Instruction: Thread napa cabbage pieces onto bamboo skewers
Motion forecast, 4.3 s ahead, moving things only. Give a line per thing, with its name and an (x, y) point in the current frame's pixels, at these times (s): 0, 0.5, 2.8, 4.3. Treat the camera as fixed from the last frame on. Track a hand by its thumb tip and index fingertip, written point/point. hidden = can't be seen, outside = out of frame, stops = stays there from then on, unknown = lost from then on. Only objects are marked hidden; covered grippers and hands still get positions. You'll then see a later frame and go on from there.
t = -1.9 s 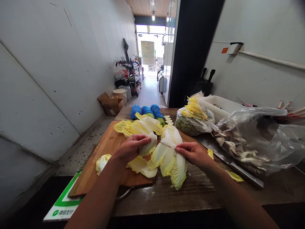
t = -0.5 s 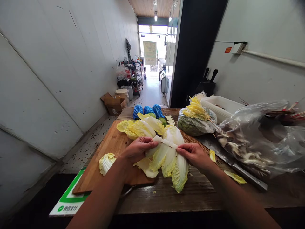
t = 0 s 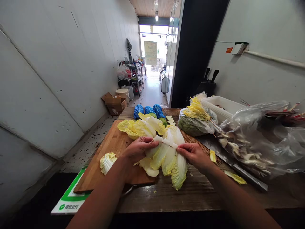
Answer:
bamboo skewer with cabbage leaves: (169, 158) (167, 142) (163, 120) (156, 125)
left hand: (158, 144)/(161, 144) (155, 135)/(154, 131) (157, 121)/(159, 122) (144, 121)/(147, 121)
right hand: (176, 150)/(173, 153) (181, 142)/(179, 144) (158, 148)/(151, 154) (154, 153)/(147, 158)

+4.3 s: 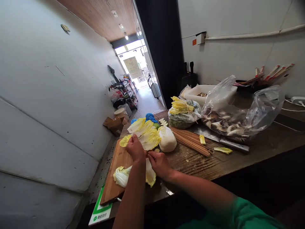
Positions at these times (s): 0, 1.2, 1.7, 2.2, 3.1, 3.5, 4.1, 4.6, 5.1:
bamboo skewer with cabbage leaves: (145, 133) (146, 136) (147, 137) (146, 135) (154, 118) (145, 120) (144, 110) (145, 106) (169, 98)
bunch of yellow cabbage skewers: (181, 106) (181, 106) (181, 106) (181, 106) (181, 106) (181, 106) (178, 102) (182, 84) (187, 71)
left hand: (135, 134)/(138, 133) (133, 133)/(134, 132) (134, 134)/(136, 134) (133, 132)/(135, 131) (157, 151)/(153, 141) (153, 139)/(153, 135) (149, 129)/(149, 125) (152, 120)/(150, 118) (179, 111)/(177, 109)
right hand: (149, 155)/(146, 161) (150, 157)/(149, 165) (149, 158)/(149, 166) (148, 156)/(148, 163) (150, 140)/(147, 142) (165, 116)/(166, 116) (180, 106)/(183, 105) (187, 92)/(189, 91) (200, 84)/(200, 86)

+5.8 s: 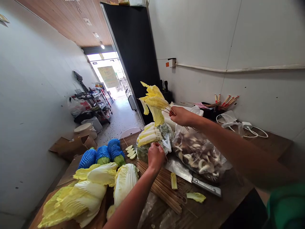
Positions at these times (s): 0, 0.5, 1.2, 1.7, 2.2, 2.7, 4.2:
bunch of yellow cabbage skewers: (154, 101) (154, 107) (158, 113) (154, 120) (154, 135) stops
left hand: (162, 147)/(162, 146) (163, 145)/(164, 148) (149, 156)/(150, 142) (146, 165)/(147, 148) (96, 205)/(104, 177) outside outside
right hand: (173, 118)/(170, 119) (169, 122)/(169, 123) (167, 126)/(168, 123) (163, 134)/(164, 131) (159, 148)/(164, 148) (155, 147)/(165, 137) outside

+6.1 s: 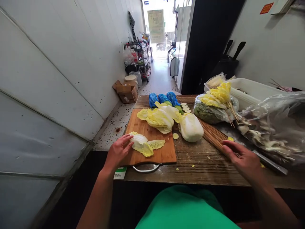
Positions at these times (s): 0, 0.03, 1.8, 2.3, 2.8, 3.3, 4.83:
steel cleaver: (241, 141) (241, 141) (241, 134) (214, 136) (161, 139) (154, 150) (155, 147)
narrow yellow-edged cabbage leaf: hidden hidden hidden (169, 152) (149, 157) (146, 156) (150, 156)
left hand: (134, 142)/(134, 137) (134, 142)/(134, 137) (170, 101)/(168, 101) (152, 144)/(148, 139) (141, 160)/(145, 155) stops
right hand: (224, 149)/(222, 144) (229, 149)/(228, 145) (273, 152)/(268, 143) (246, 159)/(239, 156) (187, 149)/(186, 150) (180, 151)/(180, 153) (177, 144)/(176, 146)

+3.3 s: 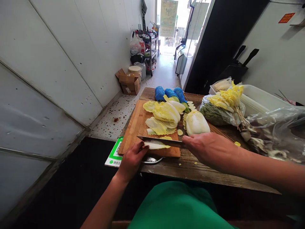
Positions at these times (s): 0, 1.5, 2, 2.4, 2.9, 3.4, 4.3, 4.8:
steel cleaver: (160, 141) (162, 139) (196, 146) (213, 147) (233, 147) (237, 146) (227, 140) (206, 149)
narrow yellow-edged cabbage leaf: (158, 144) (160, 146) (162, 145) (164, 142) (185, 145) (214, 156) (208, 146) (208, 146)
broad yellow-edged cabbage leaf: hidden hidden hidden hidden hidden hidden (180, 106) (139, 126)
left hand: (145, 152)/(149, 147) (145, 151)/(150, 147) (145, 152)/(149, 146) (146, 151)/(152, 146) (167, 146)/(171, 141) (193, 152)/(196, 145) (186, 115)/(186, 115) (137, 123)/(130, 113)
right hand: (190, 145)/(188, 148) (188, 138)/(185, 140) (220, 140)/(223, 149) unknown

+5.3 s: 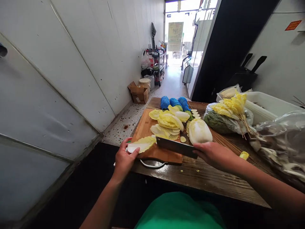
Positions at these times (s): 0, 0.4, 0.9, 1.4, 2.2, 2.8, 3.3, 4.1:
steel cleaver: (175, 147) (168, 135) (160, 146) (157, 144) (156, 144) (167, 147) (214, 145) (228, 148)
broad yellow-edged cabbage leaf: (142, 145) (158, 151) (159, 153) (159, 152) (161, 153) (161, 154) (176, 153) (202, 151)
left hand: (139, 148)/(132, 138) (154, 147)/(146, 136) (150, 158)/(155, 153) (150, 159)/(154, 153) (151, 158)/(155, 154) (151, 159)/(156, 153) (159, 153)/(170, 147) (186, 151)/(192, 140)
right hand: (195, 150)/(197, 153) (189, 144)/(192, 147) (181, 151)/(180, 152) (180, 150)/(177, 151) (180, 148)/(174, 147) (193, 150)/(188, 151) (250, 148)/(249, 154) (255, 172)/(259, 182)

